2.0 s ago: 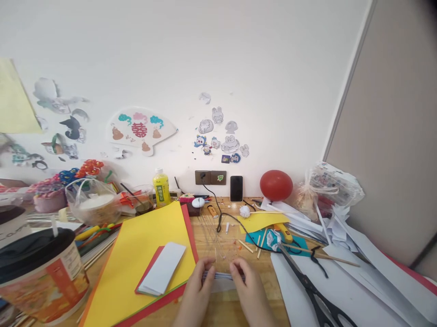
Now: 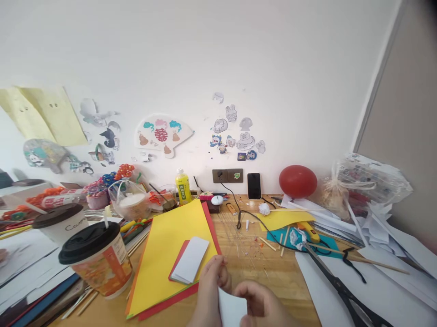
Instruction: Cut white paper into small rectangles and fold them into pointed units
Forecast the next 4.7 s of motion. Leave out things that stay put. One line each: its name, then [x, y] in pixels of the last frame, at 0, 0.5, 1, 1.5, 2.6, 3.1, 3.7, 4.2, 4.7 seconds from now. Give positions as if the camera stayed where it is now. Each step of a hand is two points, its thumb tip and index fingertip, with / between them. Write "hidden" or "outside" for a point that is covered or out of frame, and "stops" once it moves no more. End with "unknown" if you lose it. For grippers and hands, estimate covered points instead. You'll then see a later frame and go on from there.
stack of small white paper rectangles: [232, 309] [244, 271] [246, 269] [246, 271] [252, 282] [249, 280] [252, 282] [254, 283] [259, 284]
stack of small colored and white paper rectangles: [189, 260] [195, 259] [197, 261] [208, 251] [244, 274] [240, 270] [236, 269] [233, 270] [236, 275]
left hand: [222, 254]/[224, 275] [197, 242]/[187, 247] [193, 257]/[183, 255] [205, 253]/[204, 261] unknown
right hand: [243, 326]/[233, 304] [256, 268]/[255, 269] [259, 265]/[260, 268] [261, 266]/[261, 268] [256, 268]/[254, 247] [253, 263]/[247, 254] [256, 261]/[246, 256] [258, 260]/[250, 253] [262, 257]/[255, 247]

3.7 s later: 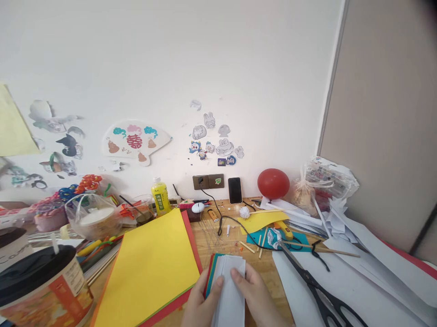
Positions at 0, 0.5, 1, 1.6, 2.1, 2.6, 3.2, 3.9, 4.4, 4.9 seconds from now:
stack of small white paper rectangles: [230, 291] [231, 292] [236, 292] [251, 293] [235, 293] [233, 290] [234, 288] [232, 292] [231, 284] [229, 282]
stack of small colored and white paper rectangles: [214, 280] [211, 281] [214, 286] [218, 291] [221, 281] [218, 281] [217, 284] [218, 283] [222, 281] [227, 275]
right hand: [232, 268]/[226, 264] [235, 266]/[229, 260] [238, 263]/[234, 253] [246, 258]/[240, 270] [237, 278]/[233, 262] [237, 276]/[231, 262] [237, 272]/[233, 256] [235, 278]/[231, 261] [235, 291]/[233, 264] [244, 281]/[238, 270]

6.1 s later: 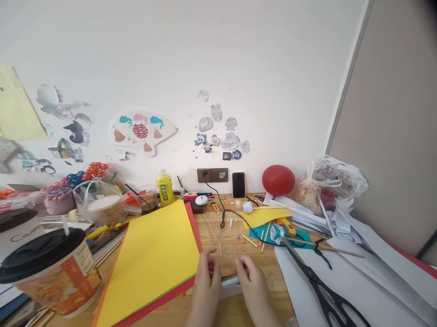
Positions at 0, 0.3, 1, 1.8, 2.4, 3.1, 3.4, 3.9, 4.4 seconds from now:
stack of small white paper rectangles: [230, 286] [227, 292] [231, 283] [232, 283] [231, 281] [231, 281] [233, 285] [229, 277] [230, 270]
stack of small colored and white paper rectangles: [229, 278] [226, 275] [231, 277] [218, 267] [213, 269] [215, 266] [224, 268] [228, 264] [230, 259]
left hand: [218, 263]/[217, 258] [219, 257]/[219, 268] [225, 267]/[226, 272] [229, 269]/[230, 270] [225, 268]/[227, 273] [223, 268]/[227, 277] [234, 296]/[232, 260] [218, 289]/[226, 283] [216, 280]/[211, 250]
right hand: [234, 260]/[238, 276] [232, 265]/[233, 276] [248, 290]/[231, 286] [236, 263]/[230, 258] [239, 261]/[233, 254] [239, 260]/[234, 254] [238, 267]/[234, 251] [246, 276]/[240, 261] [244, 281]/[241, 251]

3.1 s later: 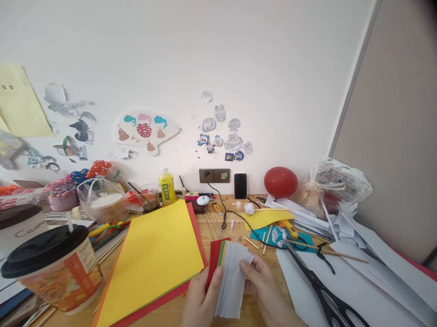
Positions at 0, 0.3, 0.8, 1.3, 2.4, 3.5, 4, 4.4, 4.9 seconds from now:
stack of small white paper rectangles: [233, 281] [235, 285] [231, 277] [230, 270] [233, 301] [231, 291] stops
stack of small colored and white paper rectangles: [216, 266] [226, 268] [229, 265] [231, 259] hidden hidden hidden hidden hidden
stack of large yellow and red sheets: [156, 260] [156, 260] [156, 260] [156, 260] [156, 260] [153, 245] [144, 228] [157, 232] [162, 225]
left hand: [224, 268]/[228, 277] [235, 296]/[233, 260] [218, 288]/[227, 283] [216, 280]/[212, 250] [214, 311]/[223, 285] [151, 268]/[167, 257] [119, 249]/[131, 231] [104, 244]/[103, 252] [129, 266]/[124, 262]
right hand: [241, 260]/[235, 254] [239, 267]/[236, 252] [247, 276]/[241, 261] [244, 282]/[242, 251] [249, 297]/[238, 284] [325, 298]/[315, 275] [329, 283]/[314, 266] [228, 224]/[231, 204] [203, 232]/[204, 219]

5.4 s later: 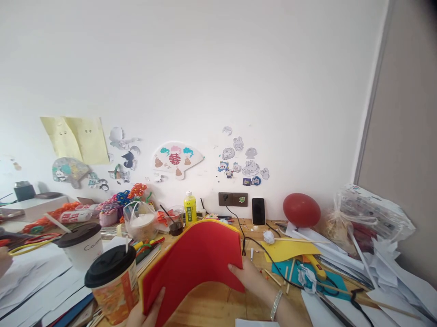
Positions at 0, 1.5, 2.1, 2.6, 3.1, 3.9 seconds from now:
stack of large yellow and red sheets: [198, 254] [198, 248] [202, 248] [199, 258] [198, 264] [199, 265]
black smartphone: hidden [173, 280] [175, 288] [174, 302] [196, 251] [193, 258]
left hand: [166, 285]/[165, 287] [169, 293]/[165, 279] [177, 288]/[168, 269] [172, 310]/[168, 313] [198, 256]/[194, 250] [197, 260]/[193, 253]
right hand: [227, 263]/[225, 253] [222, 242]/[220, 243] [225, 240]/[224, 239] [223, 252]/[221, 249] [232, 266]/[228, 247] unknown

